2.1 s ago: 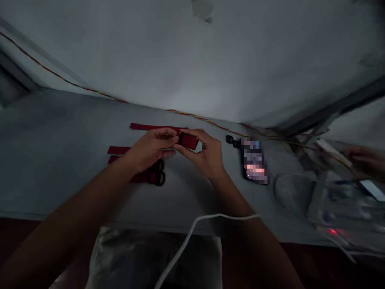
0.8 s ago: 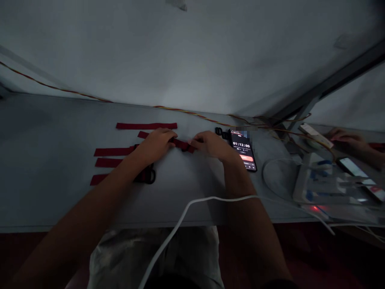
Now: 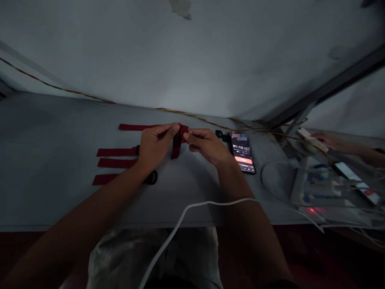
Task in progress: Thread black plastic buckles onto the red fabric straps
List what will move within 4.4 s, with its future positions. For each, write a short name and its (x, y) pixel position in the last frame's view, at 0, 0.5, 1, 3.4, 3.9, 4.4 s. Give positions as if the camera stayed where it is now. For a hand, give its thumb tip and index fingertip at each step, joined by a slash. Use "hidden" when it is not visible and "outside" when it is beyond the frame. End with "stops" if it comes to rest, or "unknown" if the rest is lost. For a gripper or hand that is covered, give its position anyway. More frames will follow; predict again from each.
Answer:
red fabric strap with black buckles: (179, 138) (183, 142) (184, 135) (175, 128) (170, 130) (173, 128)
left hand: (181, 125)/(181, 124) (180, 127)/(183, 126) (183, 133)/(186, 123) unknown
right hand: (183, 135)/(189, 144) (185, 131)/(183, 137) (185, 126)/(183, 139) (169, 133)/(171, 117) (171, 132)/(172, 125) (178, 129)/(185, 131)

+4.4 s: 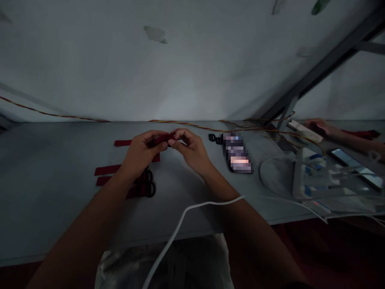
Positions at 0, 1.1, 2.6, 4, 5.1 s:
left hand: (172, 144)/(170, 135) (165, 142)/(164, 143) (171, 146)/(162, 139) (168, 145)/(168, 141) (163, 142)/(161, 138)
right hand: (168, 140)/(176, 141) (169, 141)/(170, 140) (164, 150)/(169, 140) (164, 153)/(166, 142) (163, 143)/(170, 133)

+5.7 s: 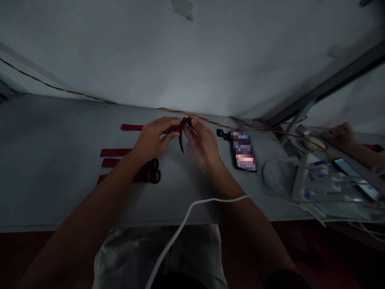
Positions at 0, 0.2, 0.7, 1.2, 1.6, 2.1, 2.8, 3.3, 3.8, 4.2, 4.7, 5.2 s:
red fabric strap with black buckles: (182, 129) (181, 129) (179, 131) (180, 127) (160, 118) (174, 128) (173, 129) (173, 131) (180, 128) (176, 127) (161, 127) (123, 136)
left hand: (182, 134)/(183, 123) (178, 130)/(180, 128) (180, 129)/(175, 131) (176, 130)/(175, 127) (158, 116)/(163, 115) (171, 126)/(171, 125) (164, 127)/(168, 129) (179, 135)/(178, 125) (177, 133)/(174, 131) (169, 128)/(162, 128) (156, 124)/(151, 125) (125, 133)/(126, 132)
right hand: (192, 120)/(192, 117) (190, 121)/(189, 120) (184, 125)/(186, 129) (187, 123)/(185, 126) (195, 120)/(197, 123) (174, 132)/(173, 126) (175, 139)/(174, 127) (179, 139)/(176, 127) (178, 135)/(179, 127) (174, 133)/(175, 127) (172, 135)/(174, 131) (172, 139)/(171, 137)

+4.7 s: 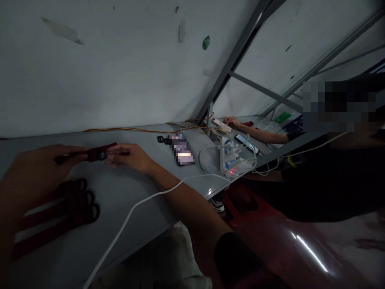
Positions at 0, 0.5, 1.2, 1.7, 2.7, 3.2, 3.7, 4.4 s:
red fabric strap with black buckles: (85, 155) (19, 184) (6, 198) stops
red fabric strap: (31, 168) (31, 168) (31, 168) (70, 158) hidden hidden hidden (110, 155)
black plastic slider buckle: (161, 139) (161, 139) (152, 141) (146, 142) (126, 149) (122, 140) (124, 146) (130, 146)
left hand: (81, 152)/(78, 153) (30, 177)/(38, 173) (73, 160)/(79, 159) (113, 146)/(118, 147) unknown
right hand: (107, 158)/(107, 153) (109, 161)/(107, 160) (158, 139)/(155, 140) (156, 143)/(152, 142) (124, 153)/(123, 151) (119, 145)/(119, 140) (124, 148)/(124, 146) (129, 147)/(129, 143)

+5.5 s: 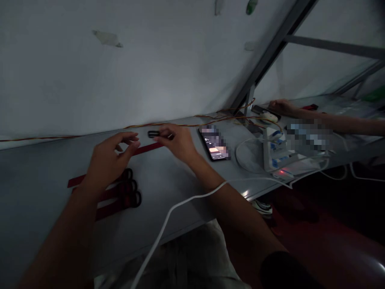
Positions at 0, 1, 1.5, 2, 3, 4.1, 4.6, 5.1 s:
red fabric strap: (147, 149) (166, 152) (145, 149) (141, 152) (152, 155) (152, 150) (136, 141) (147, 142)
black plastic slider buckle: hidden (187, 153) hidden hidden hidden hidden (142, 142) (140, 144)
black plastic D-ring buckle: (153, 133) (128, 144) (133, 148) hidden hidden hidden hidden (159, 142)
left hand: (139, 143)/(139, 136) (130, 144)/(129, 136) (134, 145)/(136, 139) (142, 149)/(141, 143) (148, 152)/(149, 148) (149, 155)/(152, 146) (146, 145)/(146, 135) (143, 146)/(144, 137)
right hand: (156, 136)/(158, 133) (151, 153)/(151, 148) (143, 148)/(142, 151) (139, 151)/(138, 145) (145, 147)/(152, 148) (157, 152)/(151, 148) (153, 132)/(150, 128) (153, 138)/(152, 135)

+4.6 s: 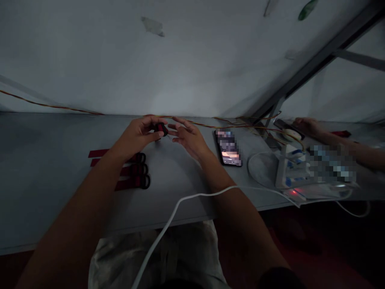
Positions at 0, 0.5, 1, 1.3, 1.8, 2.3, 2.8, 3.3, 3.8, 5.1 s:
red fabric strap: (158, 128) (166, 131) (168, 136) (168, 136) (164, 134) (166, 137) (168, 138) (165, 131) (167, 134) (165, 127)
black plastic D-ring buckle: hidden (178, 133) hidden hidden hidden (166, 145) (168, 145) (165, 139) (163, 143) hidden
left hand: (166, 133)/(168, 124) (163, 133)/(165, 125) (166, 135)/(170, 132) (162, 137)/(169, 134) (168, 134)/(169, 129) (165, 132)/(167, 128) (169, 137)/(170, 130) (169, 129)/(171, 126) (166, 129)/(162, 130) (166, 132)/(167, 126)
right hand: (174, 122)/(170, 119) (173, 128)/(171, 126) (172, 132)/(178, 131) (174, 135)/(176, 135) (166, 139)/(169, 132) (169, 137)/(175, 134) (171, 135)/(179, 134) (167, 131)/(171, 125) (172, 131)/(169, 129) (172, 122)/(174, 127)

